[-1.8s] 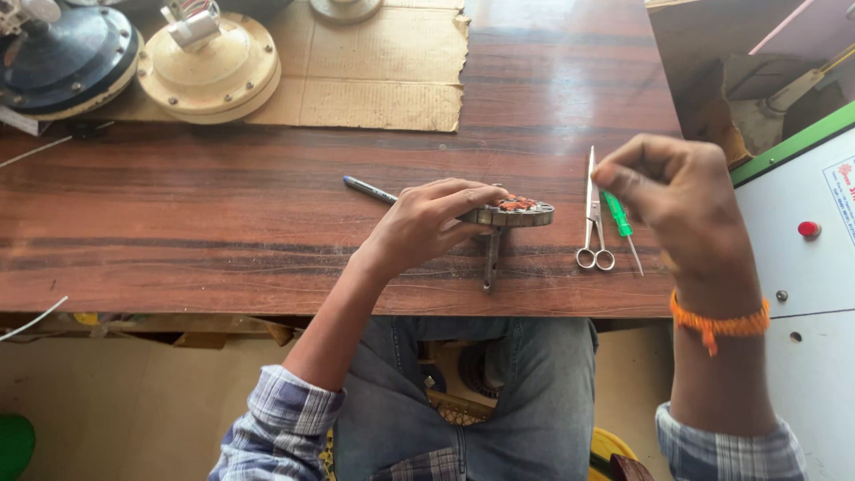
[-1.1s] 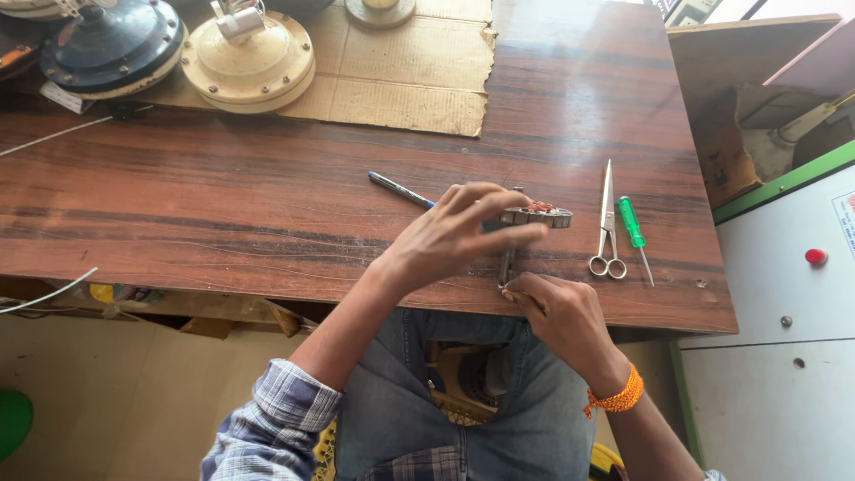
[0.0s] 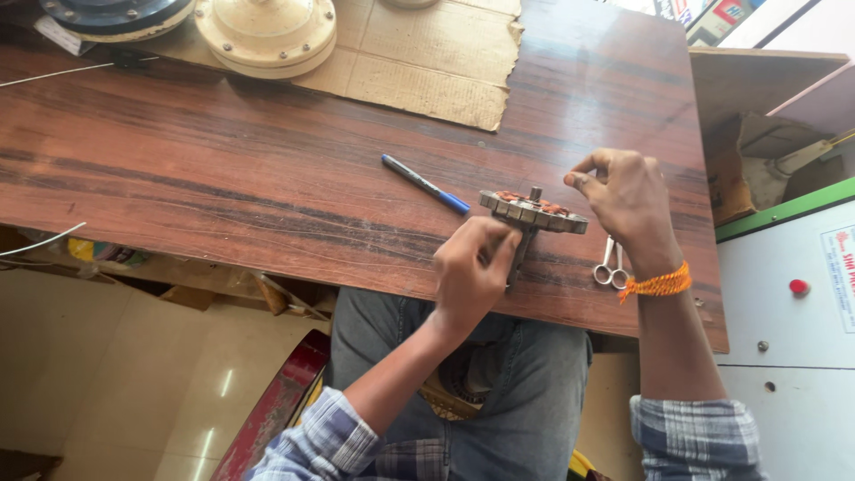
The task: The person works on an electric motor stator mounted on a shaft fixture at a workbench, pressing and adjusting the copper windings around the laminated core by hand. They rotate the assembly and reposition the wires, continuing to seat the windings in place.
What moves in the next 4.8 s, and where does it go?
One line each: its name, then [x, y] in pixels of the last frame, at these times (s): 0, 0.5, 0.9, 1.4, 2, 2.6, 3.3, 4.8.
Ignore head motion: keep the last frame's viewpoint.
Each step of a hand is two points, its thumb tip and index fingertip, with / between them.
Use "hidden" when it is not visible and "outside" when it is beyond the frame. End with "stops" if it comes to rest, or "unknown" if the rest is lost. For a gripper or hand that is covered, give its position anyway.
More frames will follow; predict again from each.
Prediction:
thin copper wire strand: [550, 191] [571, 211] hidden hidden hidden [555, 188] [541, 238] hidden
left hand: [518, 231]/[512, 230] [520, 230]/[548, 190] [523, 227]/[545, 196] [512, 263]/[521, 256] [518, 233]/[516, 242] [518, 228]/[513, 226] [521, 225]/[544, 191] [518, 226]/[516, 233]
right hand: [568, 175]/[576, 171] [599, 212]/[597, 211] [520, 277]/[524, 270] [544, 288]/[545, 275] [534, 182]/[532, 181] [572, 178]/[578, 175] [556, 249]/[552, 247] [552, 176]/[557, 170]

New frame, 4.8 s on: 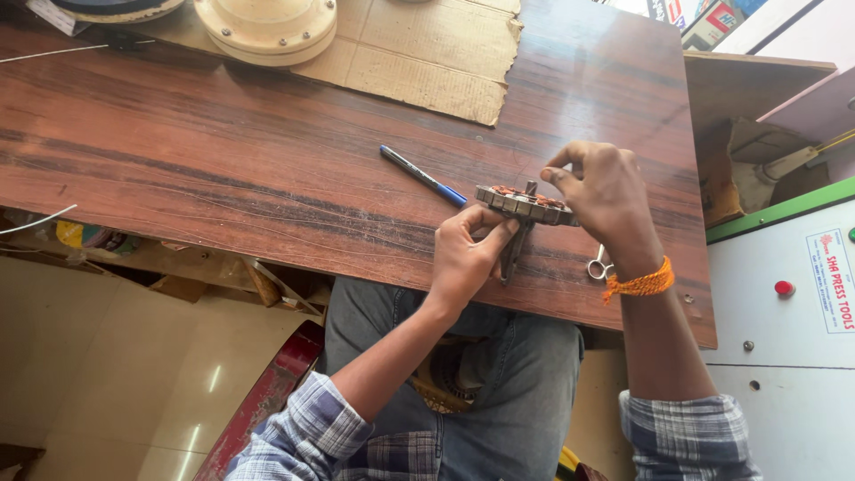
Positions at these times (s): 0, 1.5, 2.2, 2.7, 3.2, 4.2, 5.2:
motor stator with copper windings: [529, 206] [528, 206] [528, 222] [526, 229] [522, 224] [524, 222] [524, 211]
left hand: [513, 222]/[511, 229] [509, 217]/[531, 189] [499, 247]/[523, 215] [490, 266]/[516, 230] [482, 242]/[514, 222] [481, 242]/[516, 227] [475, 220]/[478, 196]
right hand: [547, 173]/[552, 168] [515, 271]/[509, 259] [513, 319]/[508, 304] [504, 339]/[499, 321] [496, 325]/[491, 315] [490, 328]/[489, 316] [500, 321]/[494, 315]

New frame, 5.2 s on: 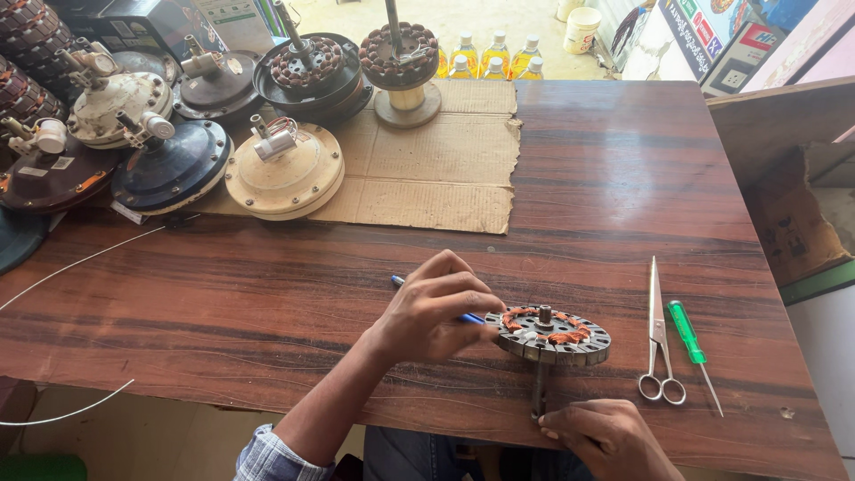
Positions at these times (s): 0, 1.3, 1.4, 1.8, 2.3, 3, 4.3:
left hand: [499, 340]/[499, 313] [491, 298]/[487, 293] [491, 297]/[487, 292] [490, 296]/[486, 291] [489, 296]/[484, 289] [477, 293]/[477, 302] [540, 345]/[541, 341]
right hand: [557, 430]/[549, 423] [549, 433]/[544, 424] [550, 432]/[543, 423] [548, 432]/[546, 421] [549, 428]/[545, 419] [571, 411]/[547, 400] [559, 301]/[559, 294]

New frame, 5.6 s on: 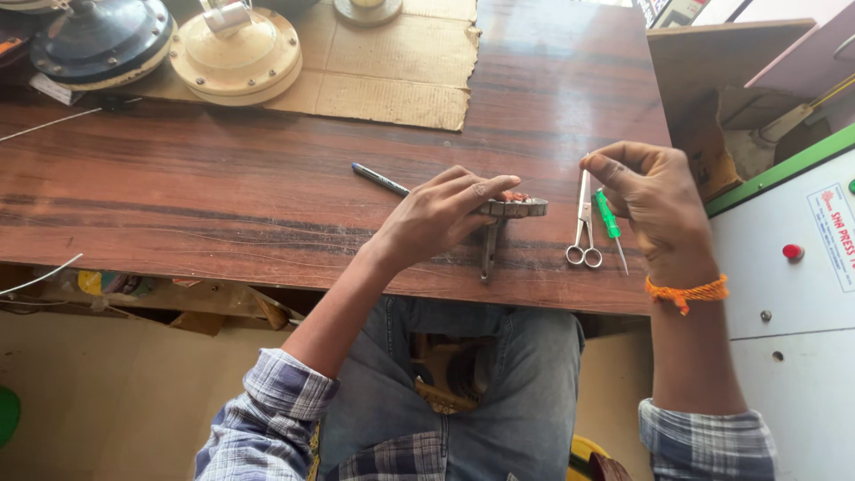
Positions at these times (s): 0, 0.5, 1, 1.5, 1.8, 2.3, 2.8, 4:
thin copper wire strand: [550, 180] [503, 244] hidden hidden hidden [525, 178] hidden hidden
left hand: [489, 224]/[514, 175] [494, 223]/[517, 187] [484, 235]/[514, 212] [493, 240]/[488, 236] [493, 224]/[493, 231] [496, 222]/[486, 210] [493, 219]/[509, 186] [489, 257]/[488, 252]
right hand: [585, 162]/[581, 168] [516, 263]/[511, 258] [506, 285]/[500, 278] [510, 222]/[513, 218] [500, 174]/[501, 169] [541, 165]/[546, 160] [552, 199]/[552, 197] [516, 290]/[520, 285]

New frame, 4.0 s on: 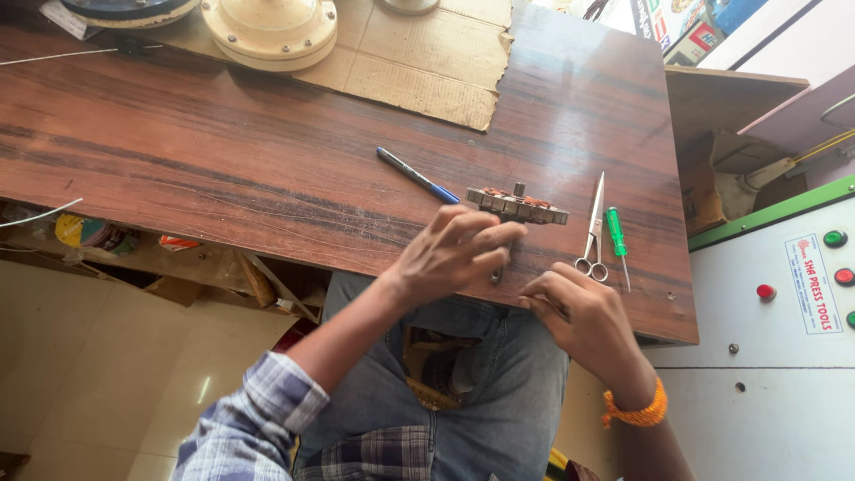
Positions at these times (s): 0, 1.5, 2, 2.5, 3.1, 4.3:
left hand: [498, 259]/[500, 255] [509, 217]/[508, 220] [504, 222]/[535, 178] [497, 222]/[523, 199] [430, 223]/[436, 209] [312, 303]/[312, 292]
right hand: [523, 295]/[528, 290] [548, 179]/[555, 175] [592, 189]/[591, 190] [518, 287]/[524, 280] [496, 297]/[498, 295] [508, 279]/[510, 275]

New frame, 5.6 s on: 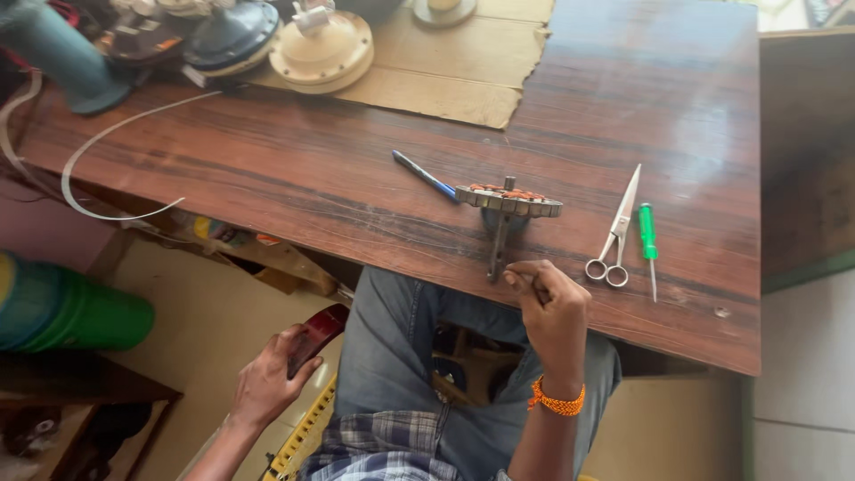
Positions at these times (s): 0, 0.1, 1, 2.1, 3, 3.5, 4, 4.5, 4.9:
motor stator with copper windings: [509, 200] [509, 200] [509, 200] [518, 203] [529, 211] [531, 211] [531, 215] [538, 218] [538, 212]
left hand: [317, 358]/[299, 322] [318, 355]/[302, 324] [524, 284]/[528, 271] [530, 238]/[527, 235] [521, 233]/[542, 188] [520, 225]/[547, 199] [512, 229]/[537, 202] [511, 256]/[533, 249] [508, 263]/[511, 257]
right hand: [509, 273]/[516, 270] [512, 280]/[517, 276] [601, 300]/[602, 296] [646, 182]/[652, 183] [553, 324]/[553, 318] [565, 273]/[575, 263] [539, 265]/[538, 245] [549, 284]/[533, 260] [570, 297]/[561, 295]

